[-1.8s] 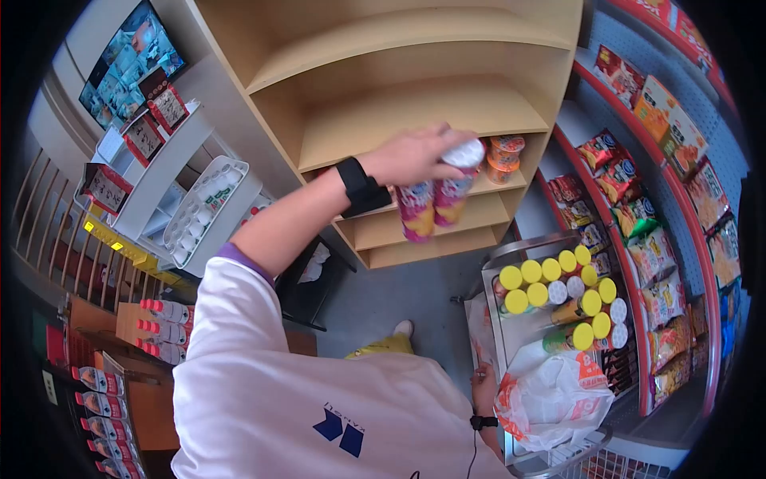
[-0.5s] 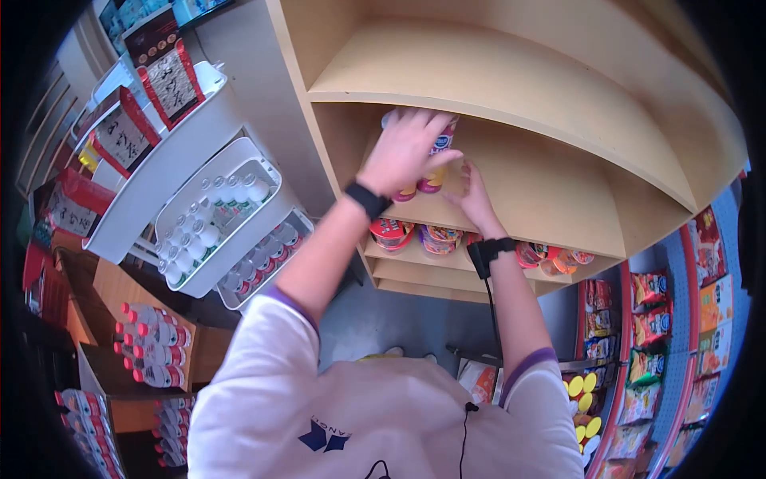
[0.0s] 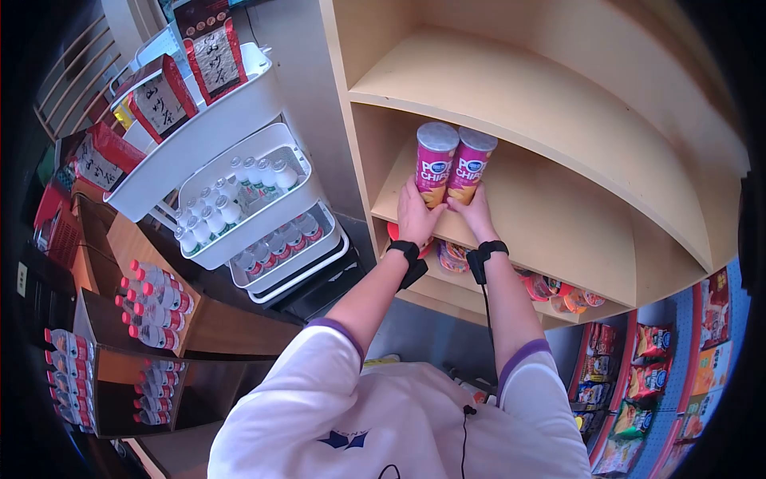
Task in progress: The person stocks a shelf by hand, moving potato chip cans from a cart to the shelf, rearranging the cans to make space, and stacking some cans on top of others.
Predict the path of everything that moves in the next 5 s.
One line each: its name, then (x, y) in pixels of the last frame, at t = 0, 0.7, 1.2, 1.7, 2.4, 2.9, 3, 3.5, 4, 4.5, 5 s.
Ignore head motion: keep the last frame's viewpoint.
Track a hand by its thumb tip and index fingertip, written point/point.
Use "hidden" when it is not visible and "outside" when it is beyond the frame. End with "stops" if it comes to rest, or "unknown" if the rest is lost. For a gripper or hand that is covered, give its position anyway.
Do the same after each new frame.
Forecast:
purple chip can: (433, 163) (409, 163) (409, 163) (403, 166) stops
purple chip can: (470, 165) (448, 170) (448, 172) (441, 172) stops
tall green chip can: outside outside outside outside outside outside outside outside (537, 461) (540, 241) (522, 203)
tall green chip can: outside outside outside outside outside outside outside outside outside (590, 286) (555, 220)
left hand: (441, 204)/(415, 174) (417, 203)/(398, 173) (418, 206)/(400, 171) (427, 281)/(432, 255) (467, 404)/(487, 400) outside outside outside (534, 475)/(576, 456) (547, 239)/(576, 204) (532, 199)/(541, 158)
right hand: (445, 200)/(470, 176) (428, 207)/(454, 184) (429, 208)/(457, 187) (457, 285)/(472, 266) (481, 469)/(484, 465) outside outside outside outside (598, 285)/(636, 254) (557, 206)/(593, 178)

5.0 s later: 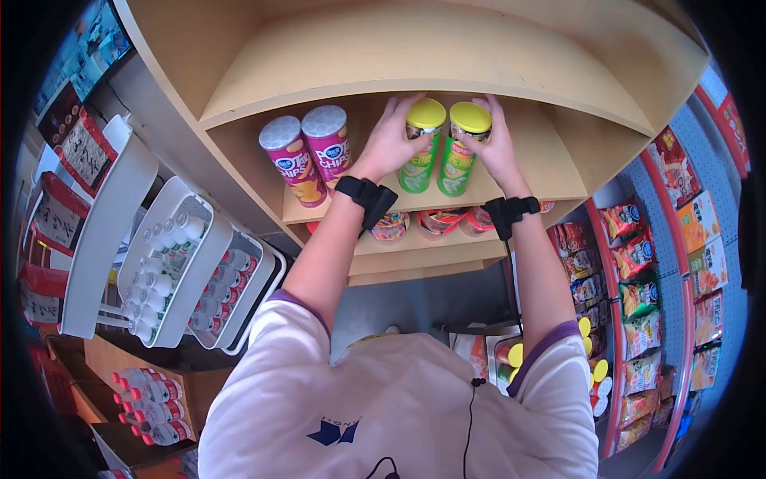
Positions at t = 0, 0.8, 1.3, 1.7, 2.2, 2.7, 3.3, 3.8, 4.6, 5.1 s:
tall green chip can: (420, 146) (406, 147) (389, 148) stops
tall green chip can: (462, 148) (444, 145) (427, 145) stops
tall red chip can: (600, 386) (600, 386) (600, 386) (600, 386) (600, 386) (600, 386) (598, 386) (598, 392) (604, 268) (502, 141)
tall red chip can: (597, 404) (597, 404) (597, 404) (597, 404) (597, 404) (597, 404) (586, 401) (586, 406) (608, 293) (524, 165)
left hand: (428, 138)/(420, 95) (414, 192)/(389, 165) (400, 193)/(372, 174) (399, 194)/(371, 170) (416, 275)/(422, 255) (488, 321)/(502, 307) (530, 392)/(546, 380) (523, 387)/(536, 374) (482, 329)/(495, 316) (423, 281)/(432, 265)
right hand: (458, 134)/(485, 91) (429, 186)/(449, 158) (416, 189)/(434, 160) (417, 188)/(437, 158) (469, 267)/(479, 247) (553, 376)/(559, 372) (588, 394)/(614, 378) (596, 402)/(617, 388) (619, 290)/(631, 237) (517, 143)/(508, 100)

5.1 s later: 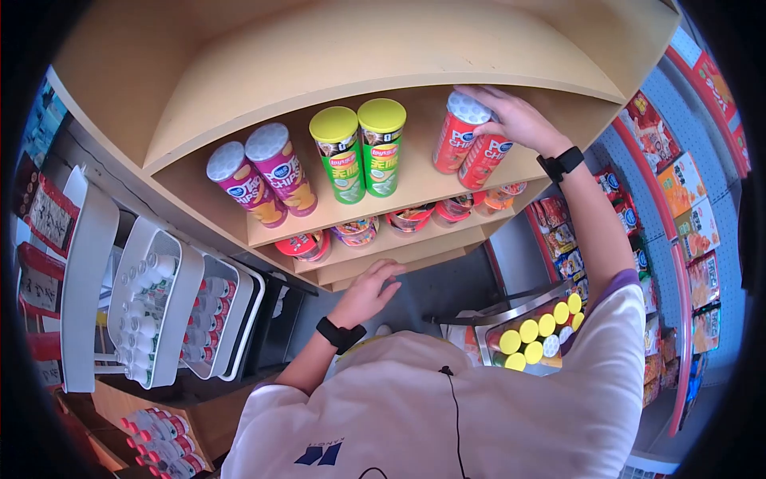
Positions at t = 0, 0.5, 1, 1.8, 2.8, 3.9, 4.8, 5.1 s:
tall red chip can: (458, 132) (455, 130) (452, 132) (448, 137) stops
tall red chip can: (486, 153) (485, 150) (486, 143) (486, 138) (480, 134) stops
tall yellow chip can: (573, 359) (573, 359) (573, 359) (573, 359) (573, 359) (587, 363) (553, 154) (534, 132)
tall yellow chip can: (591, 344) (591, 344) (591, 344) (591, 344) (591, 344) (609, 354) (588, 165) (560, 134)
left hand: (396, 287)/(403, 269) (453, 168)/(428, 135) (461, 160)/(438, 136) (459, 170)/(431, 141) (456, 289)/(468, 272) (582, 374)/(602, 352) (567, 155)/(553, 115) (548, 128)/(527, 91)
right hand: (476, 131)/(460, 87) (472, 134)/(456, 87) (480, 131)/(470, 84) (494, 117)/(497, 79) (604, 368)/(614, 354) (603, 358)/(617, 340) (595, 163)/(611, 127) (566, 126)/(575, 95)

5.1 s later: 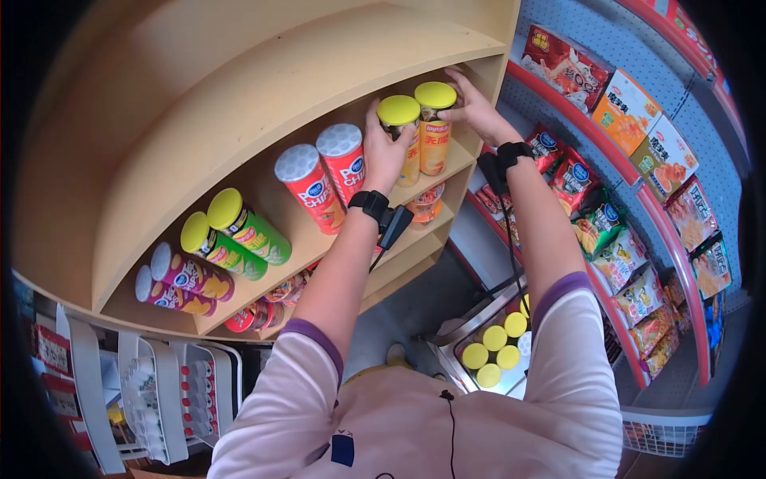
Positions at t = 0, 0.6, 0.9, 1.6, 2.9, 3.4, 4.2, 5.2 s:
tall green chip can: (249, 228) (249, 228) (249, 228) (249, 228) (249, 228) (250, 227) (261, 219) (264, 220)
tall red chip can: (346, 163) (346, 163) (346, 163) (346, 163) (361, 163) stops
steel cart: (497, 353) (497, 353) (497, 353) (497, 353) (497, 353) (497, 353) (497, 353) (528, 370)
left hand: (414, 128)/(377, 98) (415, 176)/(383, 155) (414, 176)/(387, 159) (417, 177)/(389, 158) (347, 224)/(314, 208) (263, 277)/(229, 278) (273, 267)/(240, 265) (430, 378)/(432, 371)
right hand: (438, 114)/(442, 71) (423, 167)/(447, 137) (433, 164)/(442, 139) (440, 166)/(451, 138) (366, 208)/(385, 176) (277, 270)/(283, 224) (287, 260)/(297, 216) (498, 394)/(495, 393)

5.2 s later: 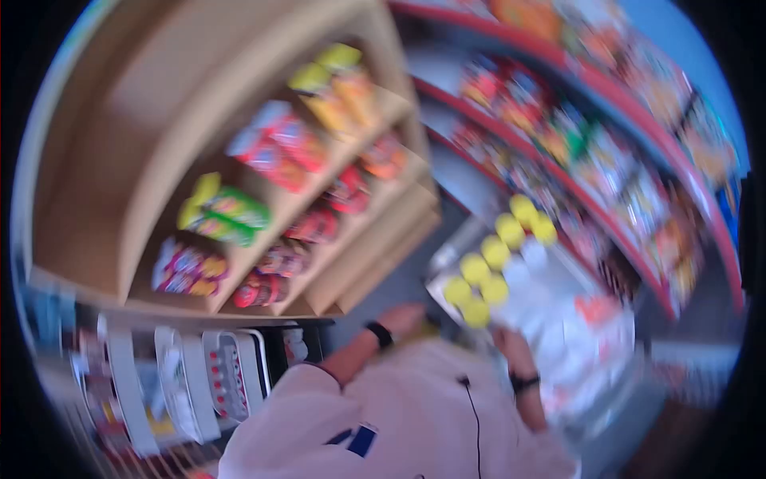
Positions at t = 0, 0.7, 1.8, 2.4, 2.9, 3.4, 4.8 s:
short red chip can: (456, 292) (456, 292) (451, 286) (449, 285) (448, 277) (202, 293) (105, 246)
short yellow chip can: (474, 268) (474, 268) (472, 269) (469, 268) (470, 268) (202, 244) (110, 220)
steel cart: (533, 305) (531, 320) (536, 315) (537, 311) (538, 307) (514, 309) (514, 309)
left hand: (418, 322)/(421, 315) (398, 356)/(398, 339) (474, 293)/(475, 251) (476, 285)/(459, 254) (472, 286)/(460, 252) (193, 286)/(173, 191) (109, 253)/(86, 260)
right hand: (492, 333)/(492, 332) (484, 347)/(487, 346) (507, 364)/(509, 360) (522, 361)/(523, 355) (521, 357)/(520, 350) (467, 311)/(457, 297) (123, 218)/(119, 185)

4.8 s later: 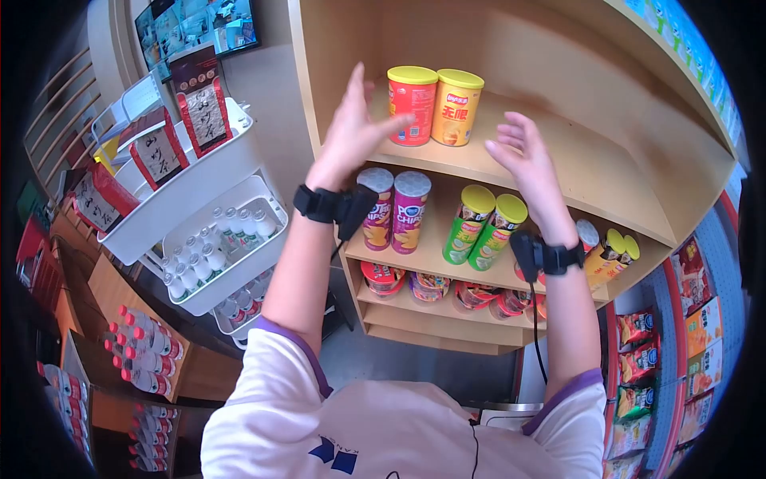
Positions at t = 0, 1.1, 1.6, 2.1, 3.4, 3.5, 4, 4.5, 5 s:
short red chip can: (410, 107) (398, 104) (390, 104) (391, 104) (398, 114) stops
short yellow chip can: (456, 108) (449, 111) (450, 111) (440, 110) stops
left hand: (413, 120)/(356, 67) (412, 136)/(375, 104) (405, 136)/(370, 102) (403, 138)/(367, 101) (491, 373)/(506, 364) (495, 383)/(509, 375) (477, 396)/(489, 387) (461, 400)/(471, 390) (452, 399)/(464, 389)
right hand: (488, 143)/(506, 114) (443, 135)/(459, 112) (446, 137)/(454, 114) (438, 137)/(447, 112) (542, 454)/(549, 444) (529, 460)/(535, 444) (505, 462)/(505, 441) (504, 456)/(500, 437) (507, 451)/(496, 438)

